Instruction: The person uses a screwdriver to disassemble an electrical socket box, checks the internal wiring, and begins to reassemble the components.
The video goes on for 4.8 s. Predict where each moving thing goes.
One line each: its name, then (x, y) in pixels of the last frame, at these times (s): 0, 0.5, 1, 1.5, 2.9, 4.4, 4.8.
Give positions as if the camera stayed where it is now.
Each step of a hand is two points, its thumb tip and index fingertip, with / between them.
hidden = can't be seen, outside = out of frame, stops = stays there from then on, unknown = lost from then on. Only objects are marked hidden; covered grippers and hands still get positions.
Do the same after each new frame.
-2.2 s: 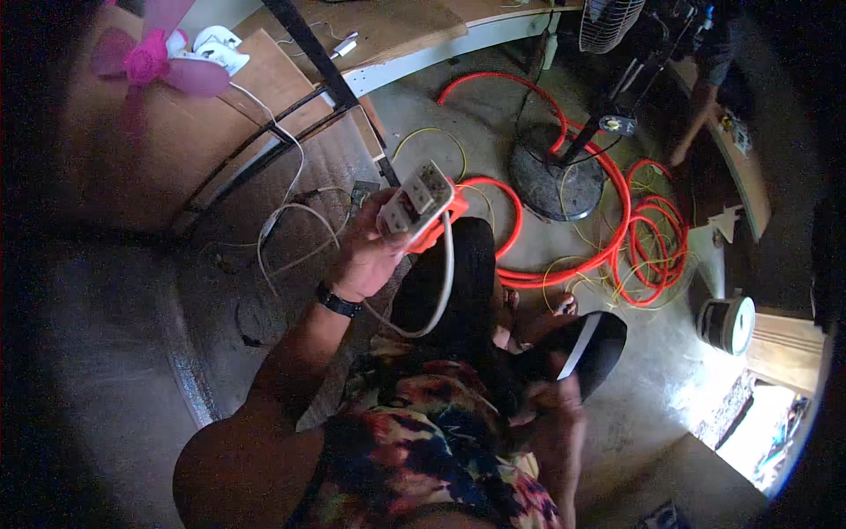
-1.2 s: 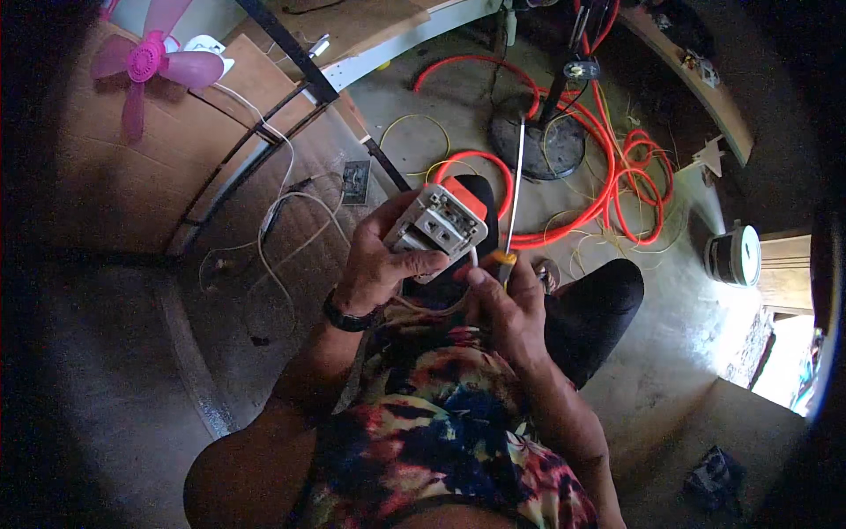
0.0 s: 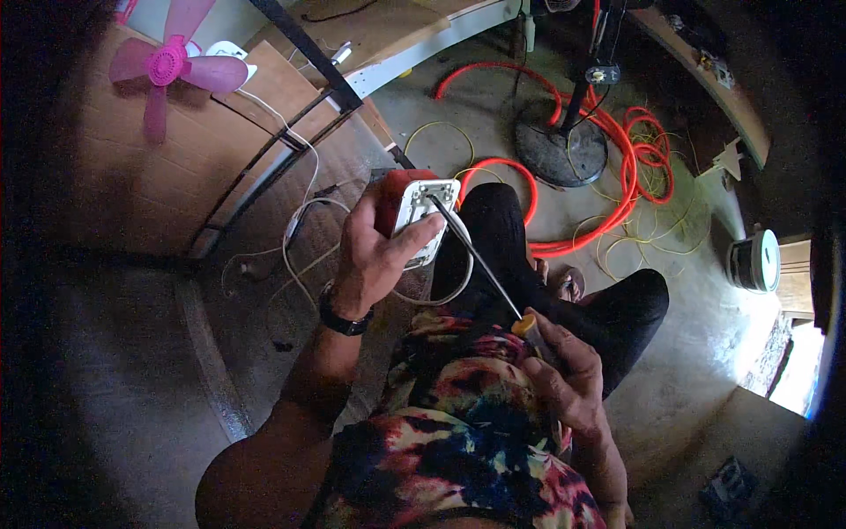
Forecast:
orange socket box with white outlet plate and cord: (420, 214) (414, 200) (407, 204) (403, 202) (393, 201) (448, 228) (461, 234)
long screwdriver with yellow and black handle: (517, 313) (523, 309) (532, 309) (533, 292) (534, 291) (534, 215) (544, 222)
left hand: (438, 218)/(428, 185) (438, 217)/(422, 180) (427, 222)/(409, 185) (423, 217)/(404, 181) (418, 213)/(400, 178) (467, 247)/(442, 204) (468, 255)/(450, 202)
right hand: (530, 368)/(533, 313) (533, 358)/(543, 308) (568, 348)/(544, 315) (552, 338)/(560, 300) (561, 343)/(570, 301) (487, 246)/(488, 236) (496, 247)/(498, 240)

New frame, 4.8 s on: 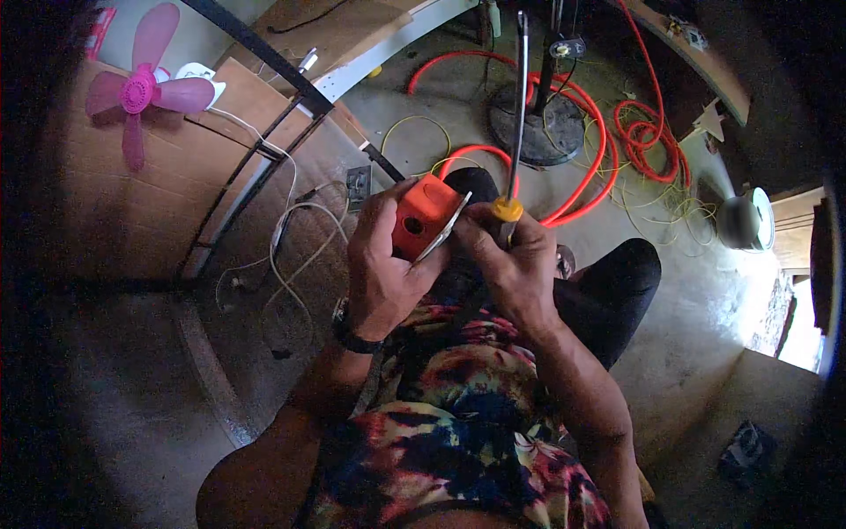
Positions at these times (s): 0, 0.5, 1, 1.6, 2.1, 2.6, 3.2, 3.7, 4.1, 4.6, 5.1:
orange socket box with white outlet plate and cord: (428, 218) (434, 222) (441, 224) (454, 234) (458, 236) (460, 234) (466, 236) (462, 241) (462, 237) stops
long screwdriver with yellow and black handle: (509, 196) (498, 193) (509, 199) (511, 205) (521, 204) (522, 211) (529, 209) (518, 220) (523, 217) stops
left hand: (439, 239)/(413, 189) (446, 243)/(421, 189) (451, 245)/(426, 190) (455, 261)/(441, 192) (456, 267)/(448, 201) (462, 266)/(456, 196) (467, 265)/(459, 196) (465, 268)/(458, 201) (467, 263)/(458, 195) (471, 263)/(454, 195) (473, 267)/(453, 197)
right hand: (463, 226)/(464, 219) (473, 227)/(472, 219) (475, 238)/(476, 228) (487, 243)/(487, 233) (492, 244)/(490, 235) (497, 247)/(492, 236) (497, 248)/(496, 238) (495, 252)/(495, 249) (494, 248)/(494, 242) stops

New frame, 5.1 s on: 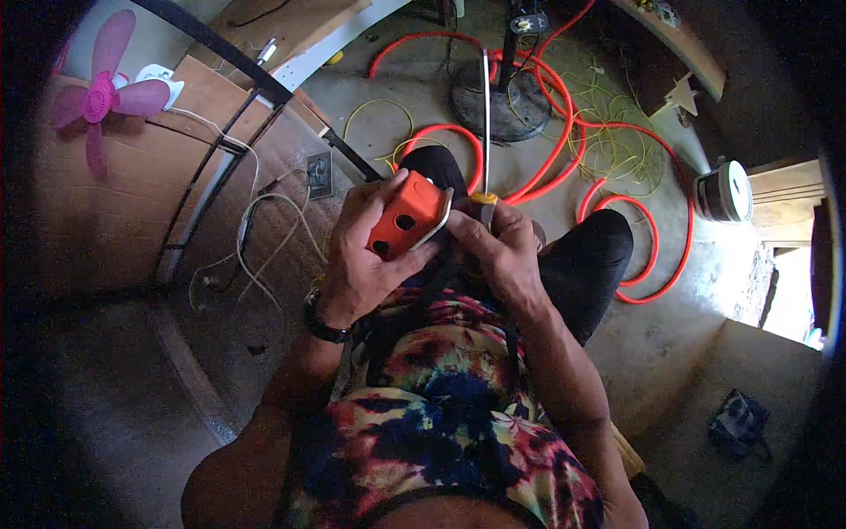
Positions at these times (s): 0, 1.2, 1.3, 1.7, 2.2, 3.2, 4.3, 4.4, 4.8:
orange socket box with white outlet plate and cord: (412, 216) (421, 223) (415, 219) (411, 221) (413, 223) (409, 228) (347, 179) (347, 182) (342, 184)
long screwdriver with yellow and black handle: (485, 188) (502, 192) (499, 188) (482, 190) (481, 192) (492, 203) (465, 299) (468, 299) (471, 293)
left hand: (431, 246)/(406, 175) (442, 263)/(409, 183) (437, 258)/(409, 186) (412, 225)/(413, 198) (416, 230)/(410, 192) (392, 196)/(417, 199) (344, 184)/(361, 150) (352, 189)/(365, 158) (357, 197)/(366, 164)
right hand: (452, 223)/(450, 219) (463, 228)/(459, 222) (459, 225)/(457, 221) (447, 222)/(448, 224) (449, 228)/(449, 227) (453, 230)/(459, 217) (501, 343)/(492, 300) (500, 341)/(494, 300) (508, 322)/(498, 297)

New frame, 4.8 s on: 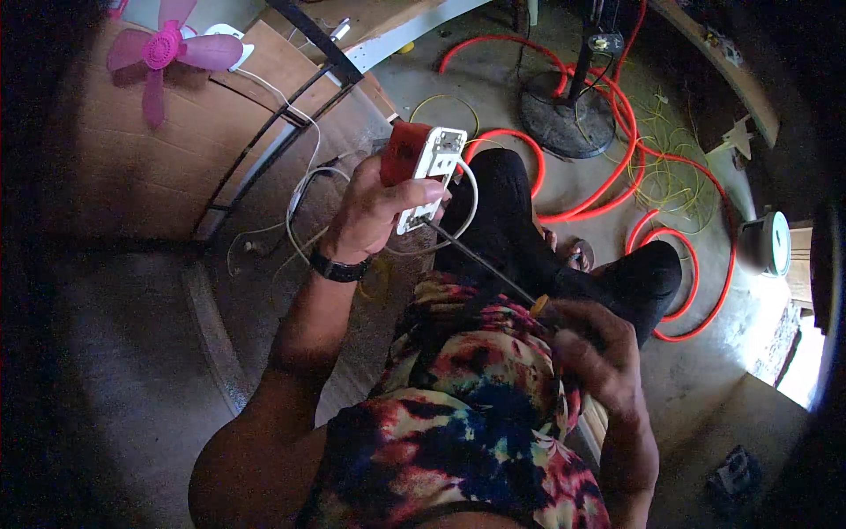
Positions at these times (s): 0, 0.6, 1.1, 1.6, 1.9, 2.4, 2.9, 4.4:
orange socket box with white outlet plate and cord: (422, 169) (417, 174) (403, 177) (389, 179) (380, 181) (378, 184) (379, 187) (450, 202)
long screwdriver with yellow and black handle: (531, 300) (524, 290) (513, 289) (499, 285) (494, 284) (487, 285) (490, 287) (505, 233)
left hand: (439, 185)/(447, 153) (433, 189)/(437, 165) (421, 187)/(422, 168) (409, 189)/(409, 169) (401, 191)/(402, 174) (392, 192)/(396, 175) (382, 186)/(394, 176) (468, 216)/(455, 178)
right hand: (563, 335)/(556, 309) (554, 330)/(552, 304) (547, 325)/(548, 295) (533, 322)/(531, 289) (525, 323)/(521, 287) (521, 327)/(512, 291) (525, 329)/(515, 288) (469, 250)/(471, 247)

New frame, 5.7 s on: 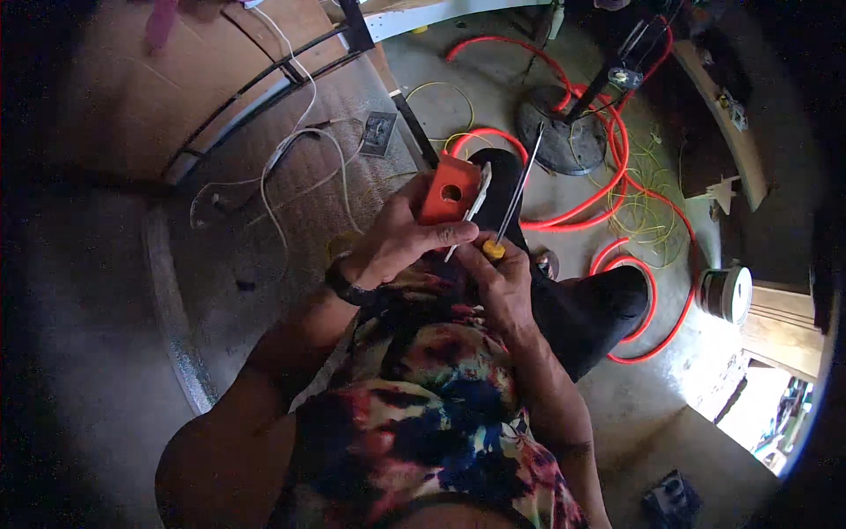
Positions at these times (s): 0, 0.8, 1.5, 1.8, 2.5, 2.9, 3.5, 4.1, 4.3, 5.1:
orange socket box with white outlet plate and cord: (455, 198) (455, 195) (428, 180) (422, 172) (424, 173) (410, 168) (427, 172) (428, 174) (428, 173) (443, 172)
long screwdriver with yellow and black handle: (498, 239) (494, 238) (475, 223) (478, 216) (473, 215) (467, 212) (475, 217) (479, 221) (476, 217) (481, 211)
left hand: (470, 233)/(462, 183) (470, 222)/(465, 190) (433, 193)/(435, 174) (420, 179)/(422, 167) (421, 181)/(420, 165) (406, 183)/(412, 159) (429, 176)/(427, 163) (425, 175)/(436, 177) (427, 177)/(440, 178) (455, 174)/(467, 170)
right hand: (461, 249)/(458, 247) (461, 247)/(456, 244) (452, 236)/(453, 231) (451, 227)/(450, 229) (449, 229)/(449, 231) (448, 232)/(451, 227) (454, 230)/(456, 226) (457, 233)/(459, 233) (451, 233)/(452, 231) (456, 228)/(459, 223)

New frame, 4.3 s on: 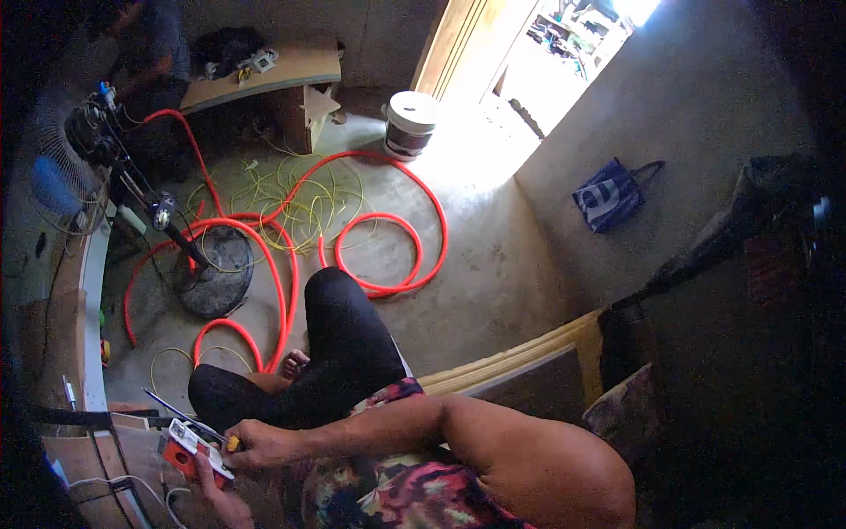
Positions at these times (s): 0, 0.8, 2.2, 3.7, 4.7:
orange socket box with white outlet plate and cord: (194, 454) (191, 448) (195, 449) (187, 444) (175, 456)
long screwdriver with yellow and black handle: (225, 439) (219, 435) (223, 435) (217, 418) (384, 227)
left hand: (194, 459)/(201, 442) (192, 442)/(194, 425) (196, 449)/(200, 433) (194, 443)/(184, 430) (169, 458)/(171, 443)
right hand: (232, 464)/(234, 459) (227, 461)/(228, 453) (231, 460)/(233, 453) (219, 447)/(218, 440) (369, 242)/(369, 231)

